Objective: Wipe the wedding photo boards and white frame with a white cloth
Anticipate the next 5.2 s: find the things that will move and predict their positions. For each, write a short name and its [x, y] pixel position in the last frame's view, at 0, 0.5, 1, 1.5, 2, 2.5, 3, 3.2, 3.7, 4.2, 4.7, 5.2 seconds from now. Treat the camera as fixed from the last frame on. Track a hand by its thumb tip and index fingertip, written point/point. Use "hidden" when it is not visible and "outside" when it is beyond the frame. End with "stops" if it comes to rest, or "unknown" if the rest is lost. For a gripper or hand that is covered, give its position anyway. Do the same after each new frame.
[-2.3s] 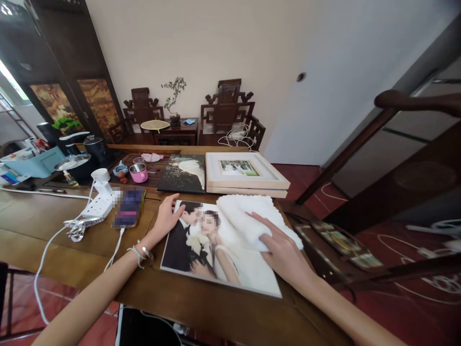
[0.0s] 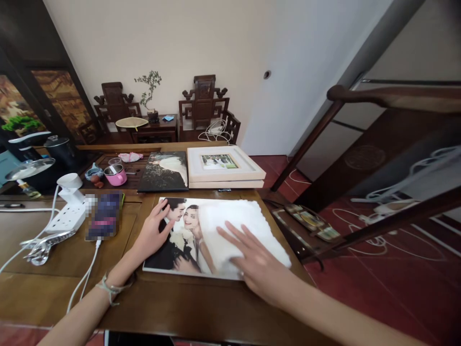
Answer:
white cloth: [239, 234] [230, 204] [239, 271] [217, 206] [225, 245] [238, 235] [230, 209] [231, 216] [221, 233] [231, 267] [236, 212] [218, 224]
right hand: [246, 265]/[230, 267] [239, 225]/[219, 221] [247, 315]/[239, 323] [225, 229]/[210, 226] [236, 283]/[216, 282] [243, 269]/[230, 271] [234, 231]/[221, 229] [234, 239]/[219, 236] [223, 266]/[208, 262] [226, 308]/[227, 319] [239, 235]/[225, 232] [223, 251]/[207, 247]

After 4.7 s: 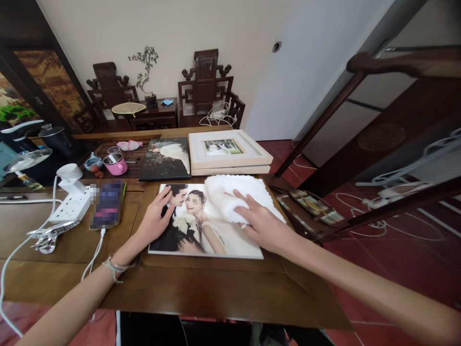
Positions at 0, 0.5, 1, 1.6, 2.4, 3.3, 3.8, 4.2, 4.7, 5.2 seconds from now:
white cloth: [241, 198] [223, 211] [228, 194] [221, 198] [221, 200] [233, 213] [219, 199] [220, 242] [236, 189] [238, 247]
left hand: [174, 205]/[177, 193] [173, 209]/[177, 195] [177, 216]/[177, 197] [169, 213]/[176, 197] [172, 212]/[176, 195] [176, 216]/[179, 197] [171, 213]/[177, 197] stops
right hand: [244, 221]/[229, 218] [228, 237]/[211, 234] [229, 218]/[215, 214] [221, 223]/[208, 219] [222, 224]/[204, 218] [243, 243]/[224, 243] [221, 224]/[205, 219] [218, 281]/[209, 281] [240, 205]/[229, 203] [252, 293]/[236, 294]

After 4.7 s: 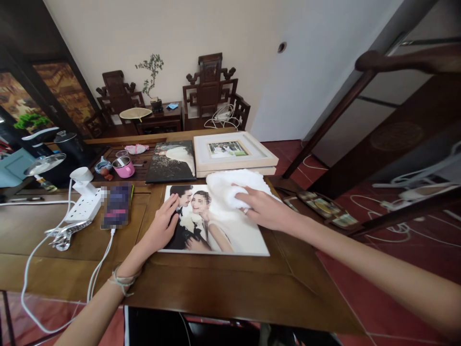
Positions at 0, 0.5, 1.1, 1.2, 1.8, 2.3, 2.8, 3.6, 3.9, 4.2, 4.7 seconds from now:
white cloth: [241, 190] [243, 248] [239, 209] [245, 232] [218, 190] [223, 240] [215, 204] [206, 204] [218, 262] [224, 210] [198, 188]
left hand: [178, 214]/[183, 199] [178, 214]/[183, 198] [178, 214]/[183, 199] [178, 214]/[183, 198] [178, 214]/[183, 198] [177, 214]/[183, 198] [178, 213]/[183, 198] [169, 206]/[171, 188] [171, 208]/[178, 194] [181, 216]/[186, 203] [180, 216]/[187, 203]
right hand: [245, 206]/[234, 205] [258, 293]/[242, 293] [239, 237]/[224, 236] [249, 272]/[233, 270] [216, 209]/[202, 206] [227, 284]/[205, 275] [210, 233]/[196, 227] [205, 235]/[191, 229] [226, 305]/[208, 298] [226, 229]/[212, 226] [197, 201]/[189, 202]

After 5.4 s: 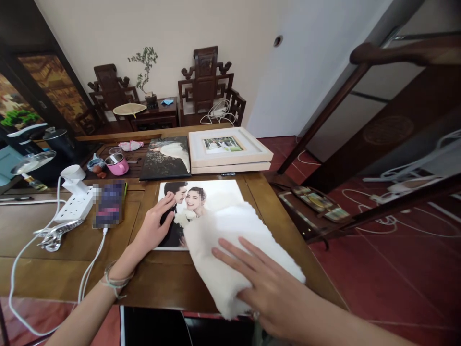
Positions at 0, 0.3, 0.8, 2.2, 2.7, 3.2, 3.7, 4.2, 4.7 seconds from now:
white cloth: [238, 255] [236, 190] [237, 256] [235, 199] [222, 205] [222, 259] [204, 185] [219, 256] [206, 198]
left hand: [175, 212]/[180, 200] [175, 212]/[181, 199] [175, 212]/[180, 199] [174, 212]/[179, 197] [176, 213]/[177, 197] [172, 211]/[177, 196] [171, 211]/[177, 196] [172, 211]/[178, 197] [166, 207]/[168, 188]
right hand: [251, 301]/[236, 302] [241, 210]/[228, 208] [243, 303]/[235, 301] [230, 226]/[219, 221] [217, 232]/[202, 222] [217, 319]/[206, 303] [197, 206]/[185, 198] [217, 309]/[199, 295] [200, 226]/[187, 217]

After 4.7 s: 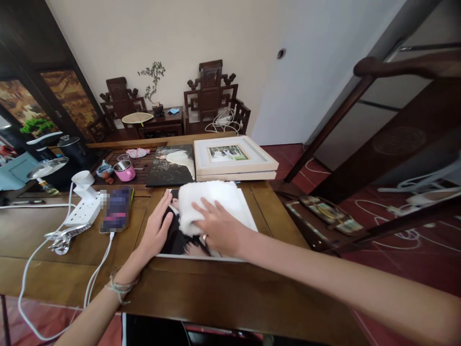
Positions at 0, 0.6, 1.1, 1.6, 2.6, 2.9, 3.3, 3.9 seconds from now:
white cloth: [212, 206] [227, 212] [192, 190] [246, 209] [256, 250] [245, 212] [238, 197] [244, 221]
left hand: [172, 213]/[174, 195] [180, 219]/[186, 206] stops
right hand: [205, 234]/[192, 224] [225, 229]/[211, 226] [187, 204]/[179, 206] [249, 232]/[237, 229] [271, 291]/[244, 288] [259, 240]/[232, 237] [249, 216]/[225, 211] [258, 251]/[228, 248]

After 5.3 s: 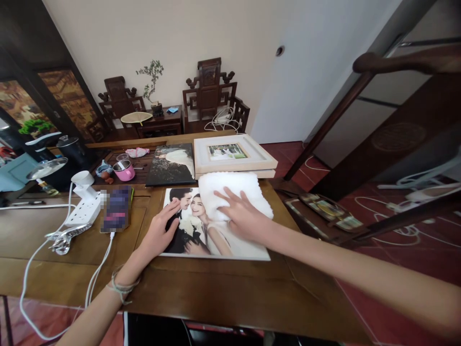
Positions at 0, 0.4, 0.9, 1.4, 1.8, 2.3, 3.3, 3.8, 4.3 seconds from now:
white cloth: [233, 197] [239, 262] [224, 198] [225, 232] [218, 199] [223, 235] [233, 232] [208, 217] [240, 231]
left hand: [179, 218]/[186, 204] [179, 218]/[185, 205] [178, 217]/[183, 203] [180, 220]/[183, 203] [178, 218]/[185, 203] [177, 218]/[186, 204] [178, 217]/[185, 204] [168, 213]/[174, 195] [181, 219]/[185, 204]
right hand: [238, 218]/[217, 213] [237, 309]/[225, 304] [224, 223]/[207, 217] [231, 270]/[212, 264] [217, 224]/[200, 217] [227, 273]/[211, 268] [245, 269]/[220, 266] [212, 250]/[194, 243] [255, 269]/[226, 266]

